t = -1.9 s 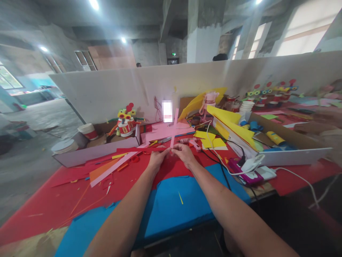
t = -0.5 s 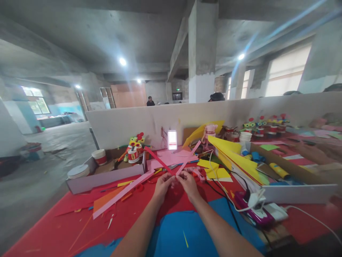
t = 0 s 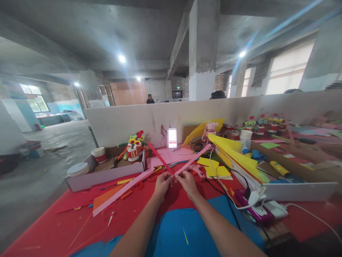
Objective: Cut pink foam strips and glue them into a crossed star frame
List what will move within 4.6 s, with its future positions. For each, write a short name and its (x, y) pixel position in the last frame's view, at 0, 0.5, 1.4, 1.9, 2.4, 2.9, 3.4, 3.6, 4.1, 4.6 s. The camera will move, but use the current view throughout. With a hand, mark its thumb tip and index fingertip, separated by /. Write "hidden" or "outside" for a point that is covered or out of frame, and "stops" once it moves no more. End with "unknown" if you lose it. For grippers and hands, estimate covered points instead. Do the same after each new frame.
pink foam strip: (192, 160) (194, 160) (196, 163) (197, 164) (198, 165) (195, 163) (198, 165) (199, 165) (200, 165) (192, 160)

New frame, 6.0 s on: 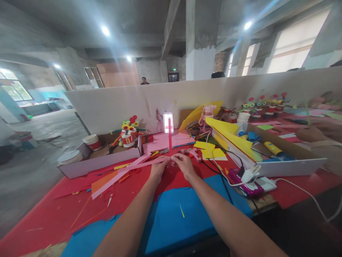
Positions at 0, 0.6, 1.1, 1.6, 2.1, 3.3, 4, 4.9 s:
pink foam strip: (145, 164) (145, 165) (146, 159) (145, 158) (150, 146) (158, 139) (163, 137) (162, 137)
red foam strip: (170, 136) (173, 135) (174, 134) (175, 134) (185, 141) (192, 150) (196, 153) (186, 156)

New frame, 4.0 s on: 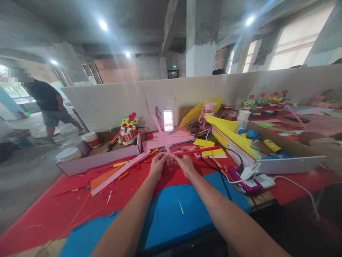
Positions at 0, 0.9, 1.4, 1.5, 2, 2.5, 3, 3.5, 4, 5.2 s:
pink foam strip: (162, 135) (162, 134) (164, 133) (168, 132) (177, 134) (180, 135) (189, 140) (186, 140) (193, 146) (157, 165)
red foam strip: (196, 151) (185, 154) (151, 165) (147, 161) (147, 154) (147, 150) (152, 141) (149, 144) (162, 135) (163, 137)
left hand: (170, 154)/(169, 157) (171, 156)/(169, 158) (172, 157)/(171, 156) (172, 157)/(172, 156) (172, 156)/(171, 158) (171, 155)/(170, 158) (172, 156)/(169, 158) (163, 151)/(161, 156) (172, 157)/(171, 157) (171, 157)/(169, 158)

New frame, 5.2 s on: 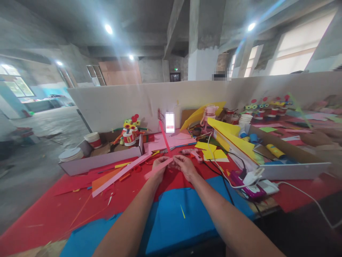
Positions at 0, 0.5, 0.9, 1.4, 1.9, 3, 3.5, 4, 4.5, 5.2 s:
pink foam strip: (159, 167) (153, 177) (151, 172) (149, 164) (149, 168) (151, 156) (155, 151) (160, 144) (162, 143) (163, 141)
red foam strip: (165, 138) (164, 139) (165, 141) (166, 139) (166, 138) (180, 137) (182, 137) (193, 145) (192, 149) (188, 153)

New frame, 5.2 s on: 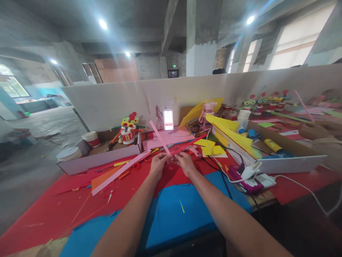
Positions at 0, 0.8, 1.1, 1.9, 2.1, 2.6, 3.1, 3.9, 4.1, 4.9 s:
pink foam strip: (161, 138) (162, 138) (164, 138) (169, 133) (179, 136) (178, 136) (177, 134) (191, 144) (193, 146) (193, 151)
red foam strip: (186, 150) (159, 166) (151, 166) (148, 160) (151, 152) (151, 151) (150, 155) (162, 138) (164, 135) (160, 140)

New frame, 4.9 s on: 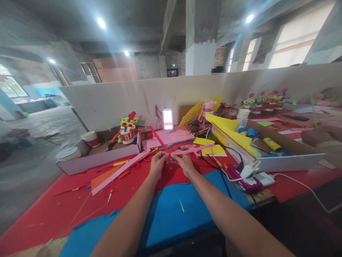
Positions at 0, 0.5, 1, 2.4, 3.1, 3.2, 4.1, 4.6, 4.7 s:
pink foam strip: (192, 150) (194, 149) (192, 146) (152, 149) (158, 141) (158, 141) (161, 140) stops
red foam strip: (159, 140) (162, 134) (163, 134) (180, 138) (189, 141) (189, 142) (190, 146) stops

